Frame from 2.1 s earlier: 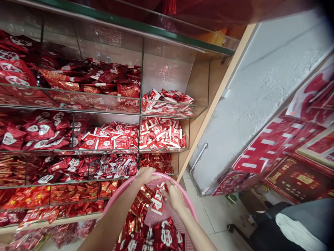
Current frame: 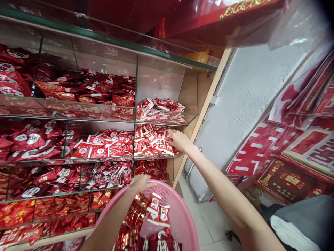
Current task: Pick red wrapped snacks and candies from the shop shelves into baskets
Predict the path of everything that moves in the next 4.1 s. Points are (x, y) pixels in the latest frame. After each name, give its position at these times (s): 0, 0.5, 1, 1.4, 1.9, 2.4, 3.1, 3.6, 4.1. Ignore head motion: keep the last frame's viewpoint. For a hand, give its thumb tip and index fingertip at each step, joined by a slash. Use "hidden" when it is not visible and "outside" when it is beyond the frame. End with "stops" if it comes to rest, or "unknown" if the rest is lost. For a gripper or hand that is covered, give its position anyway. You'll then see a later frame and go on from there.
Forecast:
pink plastic basket: (148, 225) (147, 232) (147, 231) (147, 227) (147, 226) (147, 226) (147, 233) (146, 233) (148, 230)
red and white candy packet: (169, 136) (159, 170) (164, 204) (162, 203) (164, 206) (164, 206) (164, 206) hidden hidden
red and white candy packet: hidden hidden hidden hidden (170, 149) (170, 148) (155, 180) (159, 209) (163, 206)
right hand: (171, 139)/(167, 131) (166, 178)/(158, 162) (169, 213)/(164, 204) (164, 205)/(161, 197) (172, 158)/(172, 150) (173, 153)/(172, 146) (165, 180)/(160, 180) (159, 210)/(163, 215) (158, 189)/(157, 193)

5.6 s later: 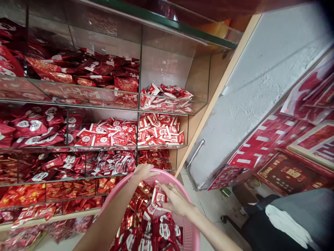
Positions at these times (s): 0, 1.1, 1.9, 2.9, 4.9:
red and white candy packet: (159, 198) (162, 206) (162, 208) hidden hidden
right hand: (162, 203)/(157, 184) (169, 138)/(165, 130) (167, 135)/(167, 118) (158, 189)/(156, 176) (170, 165)/(168, 166)

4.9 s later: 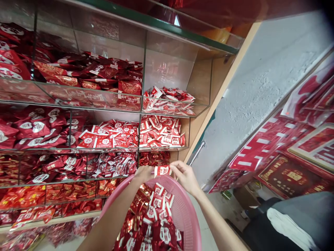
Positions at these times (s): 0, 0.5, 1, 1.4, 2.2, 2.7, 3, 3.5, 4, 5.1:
red and white candy packet: (162, 171) (158, 184) (157, 188) (156, 187) (156, 187) (155, 187) (155, 187) (155, 187) (156, 187) hidden
red and white candy packet: hidden hidden hidden (154, 139) (163, 170) (167, 192) (165, 191) (167, 190) (167, 191) hidden
red and white candy packet: hidden hidden hidden hidden hidden hidden hidden hidden (147, 133) (156, 188)
right hand: (172, 167)/(170, 169) (163, 178)/(164, 184) (165, 174)/(165, 177) (155, 141)/(155, 137) (166, 162)/(164, 165) (163, 185)/(163, 187) (163, 186)/(158, 179) (156, 147)/(155, 148) (148, 133)/(149, 139) (164, 198)/(160, 203)

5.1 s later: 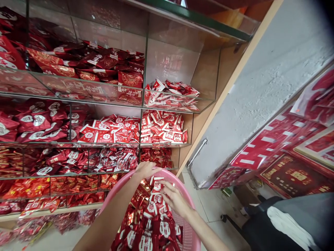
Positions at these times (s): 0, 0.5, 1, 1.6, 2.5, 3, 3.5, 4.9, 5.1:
red and white candy packet: hidden hidden hidden (160, 135) (167, 173) (159, 180) (156, 179) stops
right hand: (165, 194)/(161, 198) (163, 207)/(159, 212) (162, 197)/(153, 194) (159, 135)/(158, 134) (175, 168)/(173, 170) (164, 174)/(166, 178) (167, 173)/(164, 175) (175, 174)/(173, 175) (177, 182)/(175, 185)

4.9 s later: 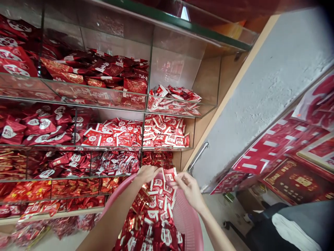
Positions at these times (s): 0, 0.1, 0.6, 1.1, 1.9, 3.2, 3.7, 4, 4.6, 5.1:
pink plastic basket: (152, 220) (152, 220) (150, 221) (151, 221) (152, 209) (152, 210) (152, 213) (151, 220) (150, 223) (151, 219)
red and white candy packet: (170, 176) (170, 182) (171, 191) (169, 189) (166, 186) stops
red and white candy packet: hidden hidden hidden hidden hidden hidden (163, 140) (168, 145) (179, 207) (174, 212)
right hand: (177, 178)/(176, 180) (179, 186)/(177, 189) (179, 199)/(174, 201) unknown

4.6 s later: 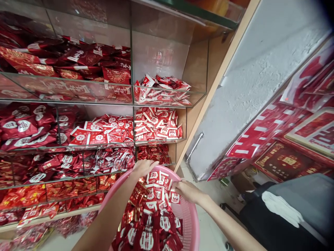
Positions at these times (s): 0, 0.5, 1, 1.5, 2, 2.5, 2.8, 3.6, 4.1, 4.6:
pink plastic basket: (149, 214) (150, 210) (149, 207) (150, 206) (149, 209) (148, 213) (148, 213) (149, 204) stops
red and white candy packet: (175, 196) (171, 201) (171, 202) (171, 202) (171, 202) (170, 203) hidden hidden hidden hidden
red and white candy packet: hidden hidden (169, 133) (168, 129) (169, 138) (176, 198) (175, 202) (174, 205) stops
right hand: (178, 189)/(177, 194) (174, 183)/(173, 186) (166, 136)/(168, 135) (167, 131)/(168, 133) (180, 136)/(179, 138) (179, 190)/(179, 189) (176, 193)/(174, 195) (162, 129)/(165, 134) (151, 126)/(154, 116) (158, 129)/(155, 119)

